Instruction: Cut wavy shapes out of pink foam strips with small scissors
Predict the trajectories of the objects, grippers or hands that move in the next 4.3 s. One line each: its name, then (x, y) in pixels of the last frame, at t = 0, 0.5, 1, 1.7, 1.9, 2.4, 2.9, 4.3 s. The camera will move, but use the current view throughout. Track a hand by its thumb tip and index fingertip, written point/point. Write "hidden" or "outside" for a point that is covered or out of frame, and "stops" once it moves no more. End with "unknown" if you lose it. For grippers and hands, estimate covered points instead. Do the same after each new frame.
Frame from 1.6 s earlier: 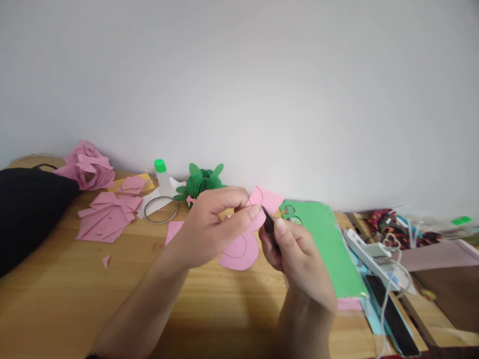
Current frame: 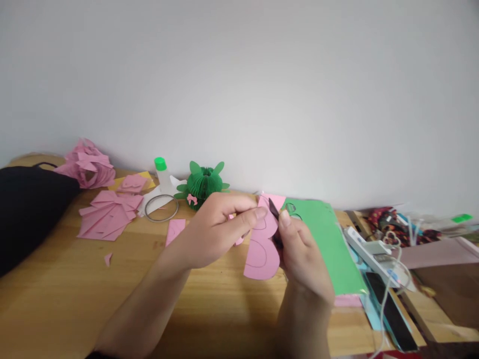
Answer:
small black scissors: (278, 222) (278, 212) (280, 212) (279, 207) (280, 206) (279, 206) (279, 207) (274, 227)
left hand: (262, 208)/(240, 235) (266, 204)/(235, 227) (268, 204)/(236, 228) stops

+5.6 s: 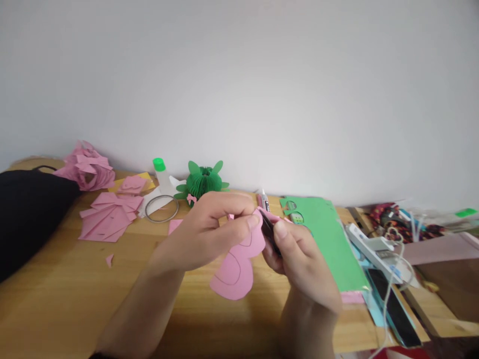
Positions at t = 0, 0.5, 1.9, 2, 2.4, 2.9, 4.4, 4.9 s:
pink foam strip with drawn curves: (240, 254) (233, 259) (279, 234) (279, 230) (283, 219) (248, 183) (239, 189) (240, 191)
small black scissors: (270, 234) (269, 236) (328, 242) (329, 243) (308, 234) (301, 201) (274, 212) (274, 212)
left hand: (252, 215)/(223, 232) (251, 218)/(222, 236) (297, 218)/(295, 216) (292, 214)/(290, 212) (284, 201)/(275, 214) (252, 195)/(255, 204) (242, 194)/(246, 209) (245, 196)/(247, 207)
right hand: (273, 221)/(278, 263) (274, 224)/(278, 268) (333, 228)/(320, 248) (337, 230)/(318, 246) (301, 232)/(292, 237) (276, 197)/(278, 209) (286, 202)/(255, 225) (283, 203)/(253, 226)

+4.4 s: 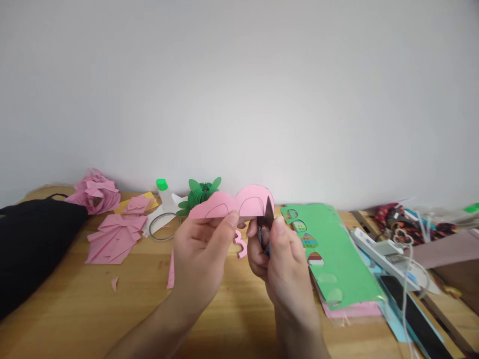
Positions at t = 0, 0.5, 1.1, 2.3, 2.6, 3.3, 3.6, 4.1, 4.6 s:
small black scissors: (266, 223) (267, 223) (267, 223) (264, 227) (264, 227) (260, 230) stops
left hand: (236, 209)/(242, 222) (239, 210)/(242, 220) (239, 213)/(243, 224) (232, 210)/(233, 218) (231, 210)/(233, 221) (244, 215)/(246, 244) (242, 214)/(247, 233) (244, 220)/(238, 246) (245, 216)/(246, 231)
right hand: (276, 214)/(251, 237) (274, 215)/(250, 237) (278, 213)/(251, 239) (272, 216)/(253, 245) (272, 217)/(252, 246) (263, 225)/(247, 251) stops

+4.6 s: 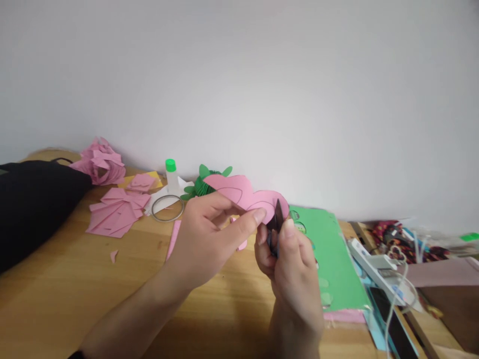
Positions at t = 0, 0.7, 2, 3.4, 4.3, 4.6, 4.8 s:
pink foam strip with drawn curves: (249, 196) (251, 196) (254, 185) (258, 182) (250, 179) stops
small black scissors: (275, 225) (276, 225) (272, 227) (267, 223) (258, 215) stops
left hand: (266, 210)/(264, 226) (264, 210)/(263, 224) (252, 203)/(253, 219) (259, 201)/(260, 211) (251, 196)/(250, 206) (248, 196)/(243, 208) (253, 198)/(245, 209)
right hand: (281, 220)/(259, 246) (283, 220)/(258, 247) (277, 222)/(258, 249) (275, 215)/(255, 246) (264, 205)/(250, 235) (261, 203)/(248, 232) (262, 201)/(249, 231)

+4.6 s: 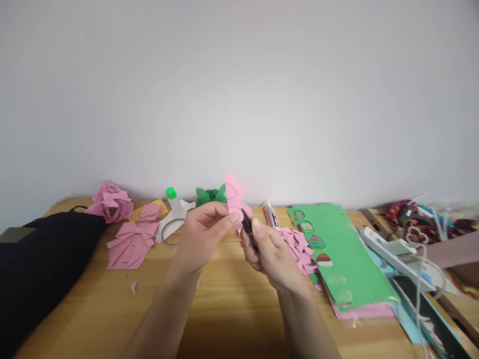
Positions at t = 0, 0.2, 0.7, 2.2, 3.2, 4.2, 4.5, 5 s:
pink foam strip with drawn curves: (236, 198) (239, 199) (240, 200) (238, 206) (240, 208) (243, 209) stops
left hand: (239, 214)/(236, 226) (243, 215)/(238, 226) (243, 212)/(237, 225) (240, 223)/(231, 231) (238, 221)/(226, 231) (238, 217)/(232, 230) (239, 218)/(234, 232) (240, 220)/(236, 233)
right hand: (251, 217)/(246, 246) (253, 216)/(247, 245) (252, 214)/(248, 244) (251, 222)/(250, 252) (249, 224)/(253, 254) stops

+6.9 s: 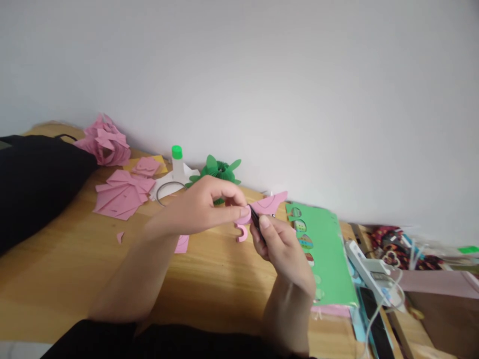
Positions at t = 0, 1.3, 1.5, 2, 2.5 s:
pink foam strip with drawn curves: (264, 206) (284, 199) (284, 211) (268, 255) (258, 251)
small black scissors: (257, 223) (301, 216) (303, 225) (288, 261) (275, 254)
left hand: (249, 211)/(242, 225) (282, 221)/(277, 215) (287, 237)/(281, 225) (273, 275)/(269, 258) (264, 263)/(264, 251)
right hand: (259, 215)/(259, 246) (280, 212)/(277, 219) (284, 223)/(277, 228) (268, 257)/(268, 269) (262, 251)/(263, 251)

